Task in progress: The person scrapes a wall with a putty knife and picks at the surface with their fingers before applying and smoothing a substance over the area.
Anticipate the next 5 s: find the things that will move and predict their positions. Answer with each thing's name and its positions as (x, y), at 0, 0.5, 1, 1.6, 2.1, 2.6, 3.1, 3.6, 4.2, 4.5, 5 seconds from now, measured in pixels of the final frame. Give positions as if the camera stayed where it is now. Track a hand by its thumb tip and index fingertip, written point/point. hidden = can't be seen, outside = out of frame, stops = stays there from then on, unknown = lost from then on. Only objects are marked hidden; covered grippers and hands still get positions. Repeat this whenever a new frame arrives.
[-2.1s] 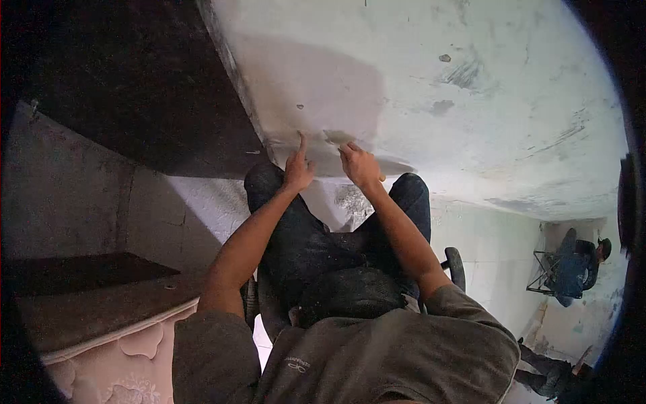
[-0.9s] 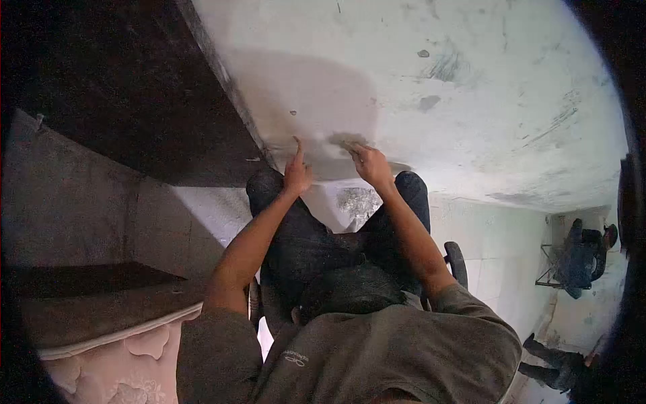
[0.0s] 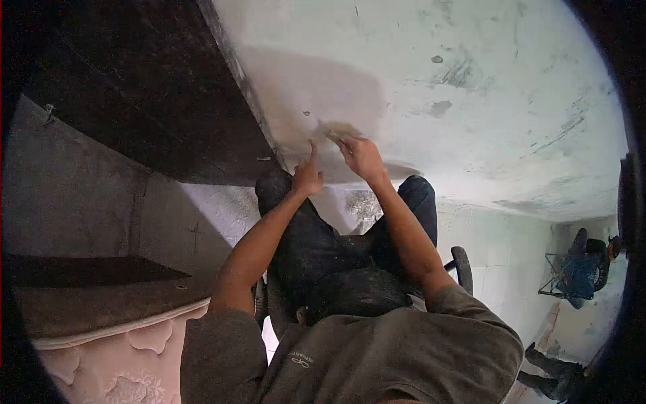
putty knife with wooden handle: (343, 142) (329, 139) (327, 140) (325, 139) (323, 139) (324, 138) (321, 137) (323, 137) (320, 137) (324, 137) (356, 170)
left hand: (322, 172)/(313, 141) (325, 180)/(318, 153) (329, 183)/(325, 157) (333, 185)/(329, 161) (335, 186)/(333, 163) (337, 189)/(334, 164) (338, 188)/(339, 162) (339, 191)/(339, 164) (341, 194)/(343, 167) (343, 205)/(344, 179) (338, 202)/(320, 174)
right hand: (342, 144)/(340, 140) (317, 139)/(320, 137) (319, 141)/(316, 137) (318, 141)/(315, 137) (318, 141)/(313, 136) (321, 141)/(313, 134) (320, 141)/(314, 134) (321, 140)/(311, 132) (323, 145)/(314, 137) (323, 143)/(317, 136) (352, 171)/(353, 176)

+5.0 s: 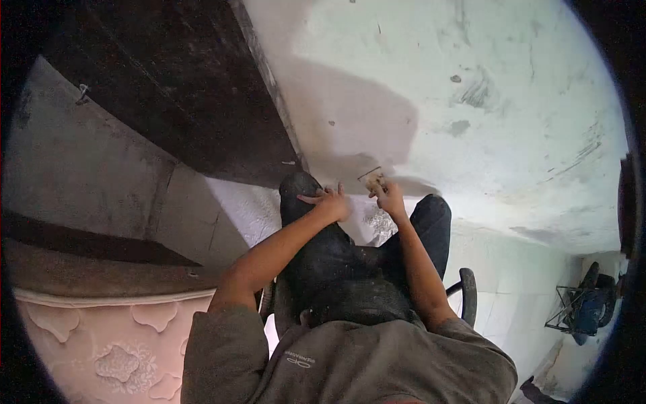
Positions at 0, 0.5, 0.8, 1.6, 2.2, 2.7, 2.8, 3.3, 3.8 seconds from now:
putty knife with wooden handle: (376, 183) (374, 189) (374, 189) (373, 189) (370, 190) (370, 192) stops
left hand: (355, 212)/(340, 183) (351, 201)/(353, 182) (325, 195)/(326, 169) (282, 193)/(260, 160) (288, 187)/(270, 164) (315, 200)/(301, 168) (300, 184)/(296, 152) (309, 182)/(293, 147) (320, 183)/(305, 149)

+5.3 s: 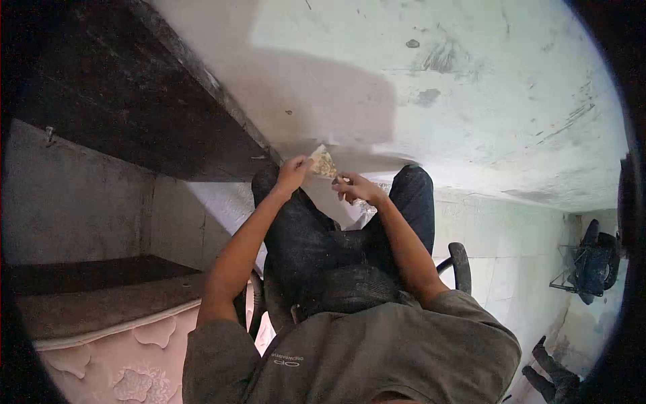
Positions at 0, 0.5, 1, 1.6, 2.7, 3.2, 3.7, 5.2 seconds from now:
putty knife with wooden handle: (329, 170) (334, 169) (362, 169) (532, 155) (567, 106) (548, 136) (355, 176) (335, 176)
left hand: (312, 158)/(307, 167) (316, 163)/(314, 167) (314, 159)/(316, 155) (318, 162)/(319, 160) (321, 163)/(321, 163) (321, 165)/(323, 163) (338, 198)/(336, 192) (322, 173)/(317, 167)
right hand: (334, 183)/(334, 184) (336, 181)/(339, 184) (361, 176)/(368, 179) (520, 136)/(510, 133) (548, 96)/(538, 91) (549, 122)/(523, 119) (352, 175)/(349, 187) (338, 183)/(341, 194)

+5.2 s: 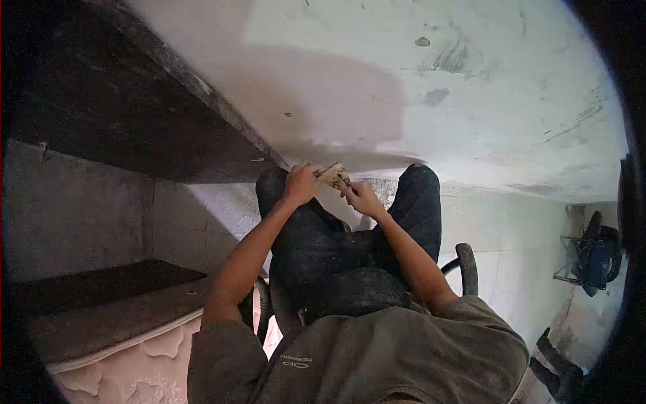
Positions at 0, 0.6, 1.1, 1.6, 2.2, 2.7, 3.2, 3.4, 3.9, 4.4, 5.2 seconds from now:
left hand: (324, 176)/(319, 171) (325, 178)/(318, 171) (325, 177)/(317, 171) (334, 172)/(330, 164) (333, 171)/(336, 158) (332, 171)/(334, 157) (334, 171)/(331, 164) (333, 170)/(330, 166) (320, 168)/(317, 162) (320, 170)/(320, 160) (318, 161)/(320, 159)
right hand: (341, 186)/(344, 197) (343, 184)/(347, 193) (343, 183)/(349, 192) (342, 186)/(347, 197) (341, 187)/(347, 199) (341, 187)/(347, 199) (340, 188)/(347, 200) (341, 188)/(347, 197) (336, 199)/(343, 176) (336, 200)/(342, 178) (351, 177)/(345, 178)

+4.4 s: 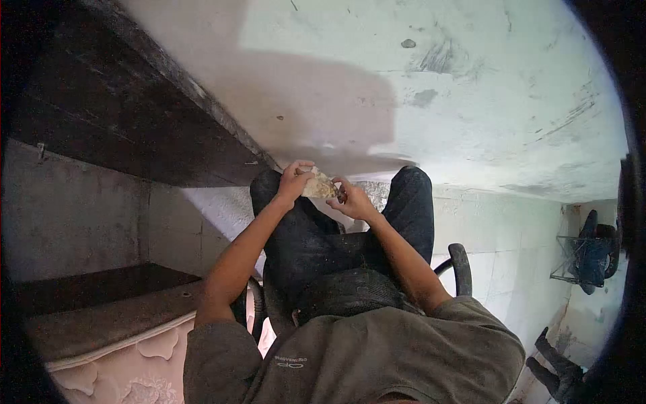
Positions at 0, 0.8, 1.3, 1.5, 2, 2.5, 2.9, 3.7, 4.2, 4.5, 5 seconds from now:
putty knife with wooden handle: (326, 188) (336, 174) (342, 175) (343, 174) (344, 176) (352, 178) (345, 154) (333, 152) (329, 152) (330, 151) (336, 149)
left hand: (313, 174)/(312, 165) (310, 166)/(312, 164) (320, 168)/(315, 167) (321, 169)/(317, 169) (322, 170)/(317, 169) (331, 169)/(327, 167) (330, 170)/(327, 168) (324, 167)/(321, 166) (322, 166)/(319, 166) stops
right hand: (328, 204)/(334, 182) (343, 180)/(337, 182) (345, 180)/(341, 187) (346, 182)/(345, 190) (346, 185)/(344, 193) (357, 186)/(354, 186) (346, 160)/(349, 159) (337, 158)/(337, 154) (336, 159)/(333, 153) (336, 158)/(335, 152) (340, 158)/(343, 157)

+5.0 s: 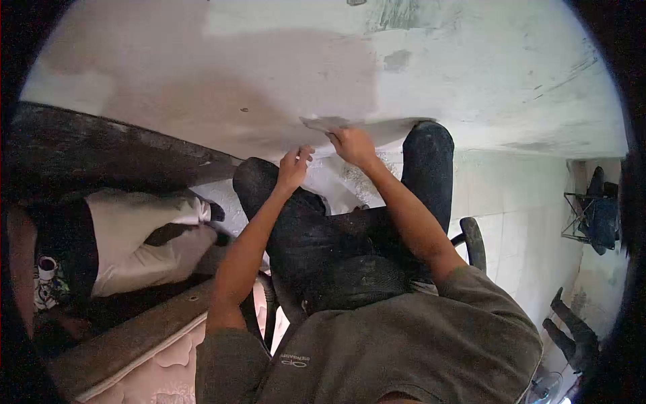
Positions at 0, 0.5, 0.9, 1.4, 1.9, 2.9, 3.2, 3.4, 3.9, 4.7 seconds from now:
left hand: (308, 147)/(310, 150) (316, 126)/(324, 126) (310, 126)/(318, 124) (315, 134)/(317, 129) (330, 128)/(331, 126) (329, 133)/(318, 127) (331, 134)/(317, 127) (331, 136)/(314, 126) (332, 136)/(312, 126) (343, 135)/(317, 119)

